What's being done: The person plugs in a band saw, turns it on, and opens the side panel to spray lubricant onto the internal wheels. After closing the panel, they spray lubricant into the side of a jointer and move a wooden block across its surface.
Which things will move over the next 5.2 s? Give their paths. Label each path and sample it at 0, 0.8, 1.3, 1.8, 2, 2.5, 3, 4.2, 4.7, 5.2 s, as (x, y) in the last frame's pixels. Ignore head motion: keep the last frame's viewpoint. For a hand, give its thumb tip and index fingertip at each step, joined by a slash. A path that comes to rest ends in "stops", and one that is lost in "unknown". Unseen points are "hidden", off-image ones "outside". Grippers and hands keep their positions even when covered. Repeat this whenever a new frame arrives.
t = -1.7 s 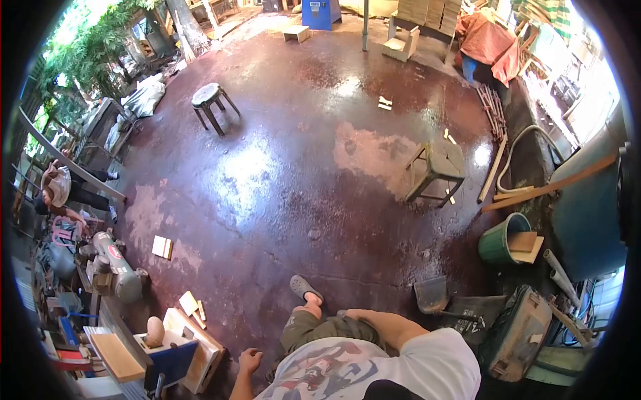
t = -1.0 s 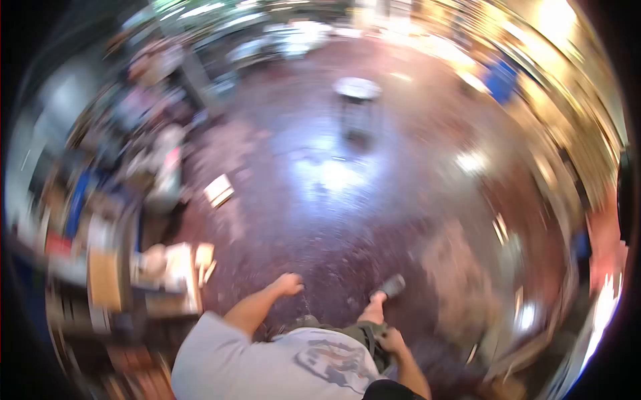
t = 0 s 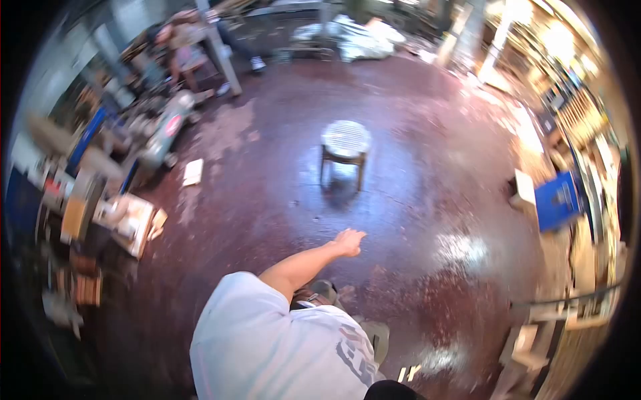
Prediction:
blue lubricant spray can with red straw: hidden hidden hidden (613, 201) (613, 201) (613, 201) (613, 201) (613, 199) (622, 208) (606, 221)
left hand: (353, 247)/(358, 238) (516, 221)/(512, 217) (571, 241)/(571, 239) (584, 222)/(584, 215) (603, 228)/(603, 220) (604, 236)/(605, 227) (603, 233)/(604, 228) (607, 252)/(608, 253) (600, 282)/(600, 286) (593, 284)/(593, 286)
right hand: (374, 376)/(374, 377) (538, 268)/(537, 270) (567, 277)/(565, 278) (588, 275)/(587, 276) (577, 294)/(575, 298) (595, 283)/(595, 285) (607, 230)/(608, 232) (613, 197)/(614, 194) (621, 206)/(621, 200) (607, 213)/(607, 208)

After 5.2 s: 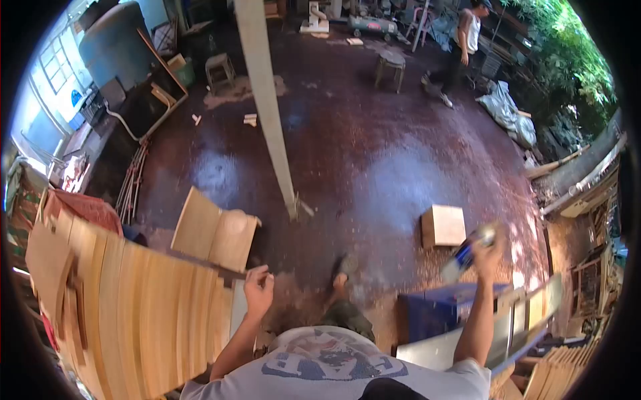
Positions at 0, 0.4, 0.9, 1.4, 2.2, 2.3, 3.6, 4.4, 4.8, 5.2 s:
blue lubricant spray can with red straw: (468, 254) (415, 126) (381, 45) (347, 34) (321, 17) (323, 14) outside stops
left hand: (270, 276)/(266, 268) (314, 149)/(313, 146) (288, 57)/(287, 58) (288, 33)/(285, 35) (277, 6)/(274, 6) (277, 6)/(274, 6) outside outside outside outside
right hand: (486, 232)/(496, 225) (425, 112)/(430, 107) (381, 41)/(384, 40) (349, 26)/(353, 25) (324, 12)/(330, 13) (323, 11)/(329, 13) outside outside outside outside

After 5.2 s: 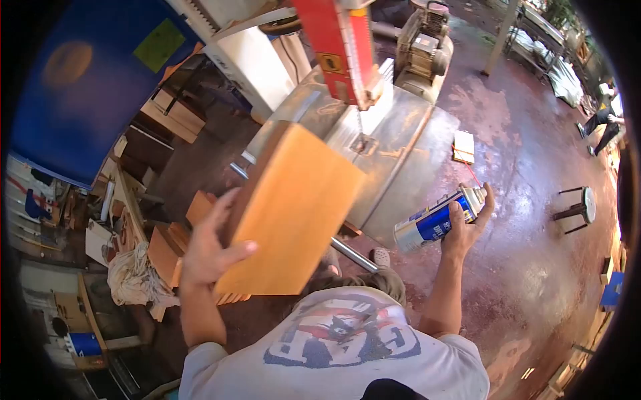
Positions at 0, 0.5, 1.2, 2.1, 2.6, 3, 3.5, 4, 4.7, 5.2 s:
blue lubricant spray can with red straw: (439, 219) (370, 228) (396, 180) (397, 174) (402, 180) (341, 191) (283, 131) (299, 122) (299, 119) (289, 119)
thick rectangular wooden block: (290, 210) (245, 131) (257, 128) (257, 129) (257, 129) (249, 124) (246, 127) (251, 126) stops
left hand: (259, 245)/(242, 190) (231, 140)/(226, 116) (247, 135)/(235, 111) (247, 137)/(232, 114) (246, 137)/(231, 112) (230, 140)/(215, 118) (230, 156)/(218, 142) (232, 162)/(223, 151) (230, 160)/(221, 148) (233, 166)/(221, 151)
right hand: (453, 202)/(484, 186) (383, 208)/(426, 193) (388, 165)/(421, 146) (388, 160)/(417, 140) (389, 173)/(427, 152) (330, 199)/(331, 168) (295, 140)/(278, 113) (305, 134)/(294, 107) (304, 131)/(295, 103) (293, 132)/(288, 103)

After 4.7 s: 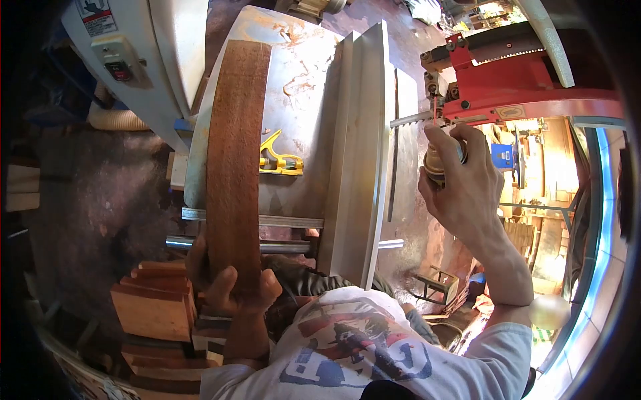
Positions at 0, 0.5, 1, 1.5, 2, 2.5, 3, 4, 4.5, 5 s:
blue lubricant spray can with red straw: (442, 161) (437, 167) (448, 150) (447, 142) (440, 150) (448, 201) (453, 199) (454, 188) (455, 190) (457, 192)
thick rectangular wooden block: (235, 163) (236, 158) (232, 150) (228, 158) (236, 134) (232, 151) (217, 162) stops
left hand: (265, 271)/(225, 267) (268, 273)/(230, 273) (261, 262)/(251, 279) (252, 279)/(237, 290) (269, 275)/(246, 285) (256, 278)/(212, 271) (244, 249)/(182, 260) (256, 213)/(206, 235) (250, 212)/(205, 235) (250, 214)/(218, 232)
right hand: (433, 173)/(429, 131) (428, 180)/(427, 134) (445, 163)/(437, 120) (440, 158)/(439, 109) (431, 166)/(428, 119) (422, 194)/(466, 184) (429, 192)/(471, 190) (434, 182)/(470, 180) (434, 185)/(471, 181) (439, 186)/(476, 180)

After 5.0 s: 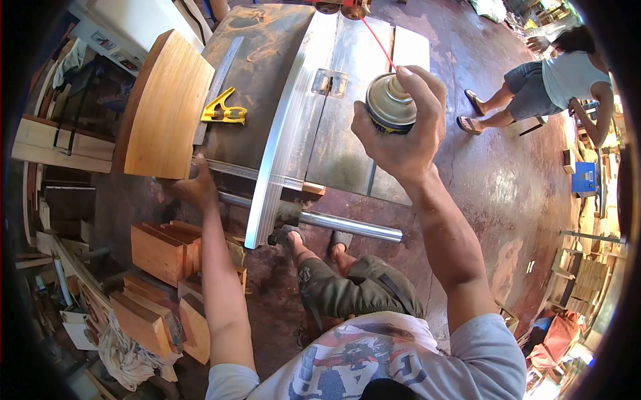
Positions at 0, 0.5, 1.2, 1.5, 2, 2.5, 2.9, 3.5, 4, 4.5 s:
blue lubricant spray can with red straw: (392, 104) (397, 99) (395, 105) (386, 108) (375, 102) (387, 103) (373, 98) (391, 115) (464, 170) (471, 117)
left hand: (198, 156)/(166, 161) (200, 155)/(160, 163) (200, 156)/(159, 163) (201, 156)/(158, 163) (200, 156)/(160, 161) (200, 156)/(162, 162) (200, 156)/(159, 162) (200, 156)/(156, 164) (188, 171)/(157, 180) (229, 237)/(188, 223)
right hand: (363, 104)/(403, 66) (369, 98)/(404, 64) (368, 105)/(399, 72) (360, 111)/(382, 74) (354, 107)/(367, 69) (365, 107)/(378, 75) (353, 106)/(357, 69) (366, 118)/(394, 81) (442, 159)/(494, 126) (440, 113)/(498, 88)

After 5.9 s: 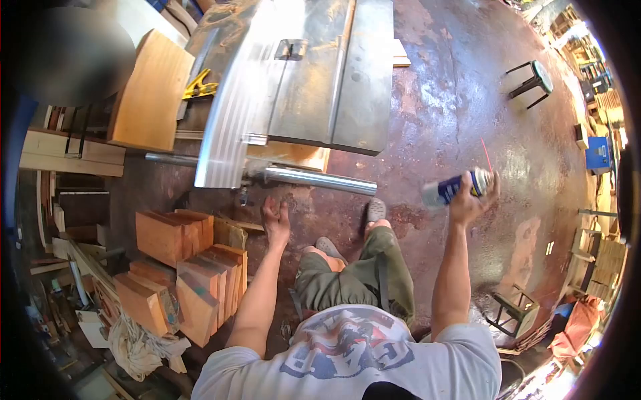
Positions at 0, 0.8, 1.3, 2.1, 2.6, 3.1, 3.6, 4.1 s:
blue lubricant spray can with red straw: (457, 188) (368, 167) (368, 167) (364, 168) (371, 169) (376, 172) (371, 170) (370, 167)
left hand: (283, 204)/(266, 197) (332, 131)/(329, 127) (326, 128)/(323, 126) (321, 126)/(319, 126) (323, 119)/(322, 114) (320, 125)/(317, 122) stops
right hand: (468, 172)/(495, 171) (371, 157)/(388, 153) (369, 159)/(387, 154) (366, 160)/(383, 154) (372, 161)/(387, 156) (376, 163)/(392, 158) (374, 161)/(390, 156) (371, 159)/(387, 154)

